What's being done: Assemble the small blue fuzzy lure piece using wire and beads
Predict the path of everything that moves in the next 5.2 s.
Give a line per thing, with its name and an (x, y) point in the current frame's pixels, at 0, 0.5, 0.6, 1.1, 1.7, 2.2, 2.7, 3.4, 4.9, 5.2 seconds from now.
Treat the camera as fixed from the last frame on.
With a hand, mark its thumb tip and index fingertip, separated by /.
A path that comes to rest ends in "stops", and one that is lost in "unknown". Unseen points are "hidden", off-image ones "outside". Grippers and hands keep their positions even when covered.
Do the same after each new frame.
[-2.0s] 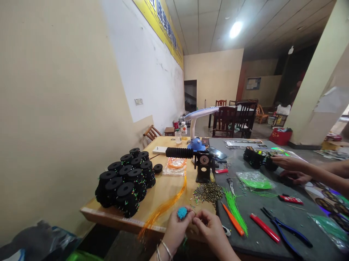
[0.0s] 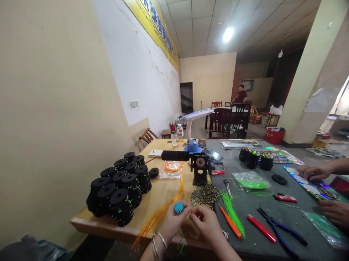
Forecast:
blue fuzzy lure piece: (179, 207) (181, 209) (181, 208) (179, 206) (181, 208) (184, 219) (184, 227) (188, 228) (185, 224) (187, 222)
long red lighter: (262, 228) (262, 228) (262, 228) (262, 228) (262, 228) (262, 228) (262, 228) (262, 228) (262, 228) (252, 217)
thin line with green beads: (182, 238) (182, 239) (183, 239) (182, 238) (183, 237) (182, 246) (183, 249) (199, 226) hidden hidden
left hand: (192, 207)/(189, 208) (191, 209)/(189, 210) (191, 209)/(189, 210) (190, 207)/(188, 207) (191, 209)/(189, 209) (194, 220)/(195, 222) (191, 229)/(195, 231) (200, 224)/(200, 225) (199, 224)/(196, 227) (201, 224)/(197, 227)
right hand: (190, 214)/(192, 219) (191, 221)/(188, 220) (190, 218)/(188, 222) (194, 215)/(190, 213) (190, 212)/(192, 220) (196, 200)/(196, 206) (194, 200)/(196, 206) (203, 223)/(200, 213) (238, 223)/(232, 216) (261, 223)/(253, 219)

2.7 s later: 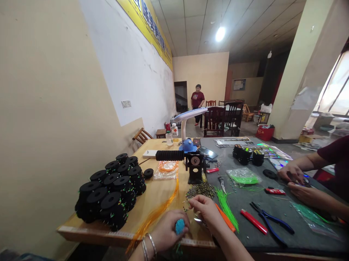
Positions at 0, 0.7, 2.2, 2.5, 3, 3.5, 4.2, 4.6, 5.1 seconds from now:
blue fuzzy lure piece: (180, 226) (184, 227) (181, 224) (182, 221) (187, 224) (189, 227) (189, 227) (187, 226) (182, 229)
long red lighter: (254, 221) (254, 221) (254, 221) (245, 212) (213, 233) (210, 234) (211, 236) (234, 219) (250, 223)
thin line with green beads: (178, 249) (194, 225) hidden hidden hidden hidden hidden hidden hidden
left hand: (187, 228)/(190, 230) (195, 222)/(195, 224) (195, 223)/(192, 226) (196, 222)/(193, 225) (198, 224)/(197, 228) (199, 228)/(199, 231) (199, 228)/(200, 232) (200, 227)/(198, 232) (199, 226)/(196, 230)
right hand: (189, 199)/(191, 205) (198, 222)/(195, 211) (232, 218)/(226, 212) (253, 216)/(246, 213) (211, 214)/(206, 242) (207, 216)/(204, 241) (208, 215)/(206, 243) (227, 210)/(227, 228) (213, 221)/(211, 222)

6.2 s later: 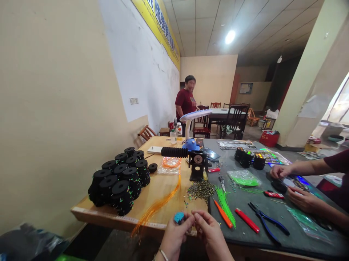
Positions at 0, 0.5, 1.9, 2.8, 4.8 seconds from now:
left hand: (195, 215)/(192, 221) (189, 220)/(187, 220) (191, 213)/(189, 222) (189, 214)/(189, 223) (191, 218)/(187, 224)

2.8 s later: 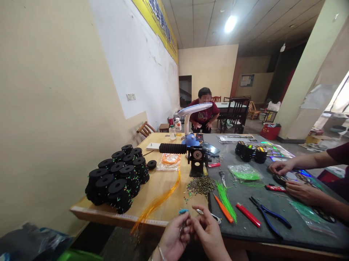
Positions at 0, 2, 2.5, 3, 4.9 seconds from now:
blue fuzzy lure piece: (183, 212) (179, 214) (179, 203) (179, 195) (175, 181)
thin line with green beads: (191, 221) (191, 218) (188, 208) (188, 209) (184, 198)
left hand: (189, 211)/(189, 220) (190, 215)/(187, 220) (189, 207)/(184, 201) (188, 194)/(185, 196) (186, 180)/(181, 186)
right hand: (192, 217)/(191, 208) (191, 214)/(190, 209) (189, 216)/(189, 220) (191, 219)/(190, 221) (187, 201)/(189, 208)

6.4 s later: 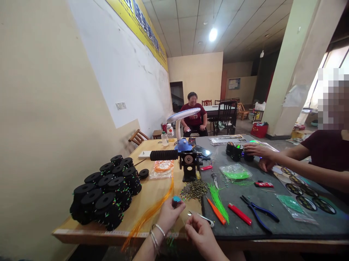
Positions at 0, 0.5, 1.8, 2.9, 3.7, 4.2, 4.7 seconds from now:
blue fuzzy lure piece: (177, 201) (184, 191) (228, 186) (168, 211) (170, 213) (171, 218) (167, 218)
thin line with green beads: (172, 239) (173, 239) hidden (180, 221) (181, 220) (182, 220) (174, 235)
left hand: (187, 202)/(184, 204) (188, 196)/(188, 196) (229, 188)/(226, 187) (177, 211)/(179, 213) (179, 216)/(180, 217) (183, 219)/(183, 219) (180, 221)/(179, 218)
right hand: (184, 225)/(188, 229) (185, 227)/(188, 230) (181, 234)/(177, 220) (185, 218)/(185, 225) (179, 220)/(183, 227) (183, 217)/(185, 224) (180, 223)/(182, 224)

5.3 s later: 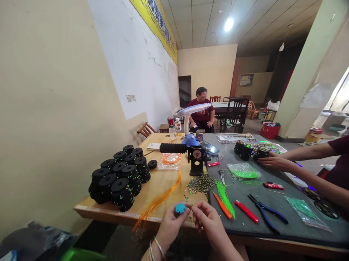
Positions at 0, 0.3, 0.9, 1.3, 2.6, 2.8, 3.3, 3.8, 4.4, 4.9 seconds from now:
blue fuzzy lure piece: (180, 208) (184, 212) (180, 205) (181, 206) (179, 195) (176, 199) (185, 202) (185, 205) (183, 207) (192, 216)
thin line with green beads: (191, 210) (194, 216) (191, 214) (192, 213) (181, 223) (180, 223) (196, 207) (195, 210) stops
left hand: (190, 209)/(191, 208) (194, 215)/(194, 220) (190, 209)/(189, 207) (191, 210)/(190, 208) (190, 196)/(185, 197) (190, 200)/(187, 196) (198, 206)/(195, 201) (196, 208)/(194, 208) (193, 206)/(192, 208) (195, 215)/(196, 221)
right hand: (193, 207)/(195, 213) (196, 204)/(198, 210) (191, 211)/(196, 219) (191, 210)/(196, 218) (198, 210)/(201, 214) (199, 204)/(202, 210) (199, 205)/(197, 203) (196, 209)/(198, 216) stops

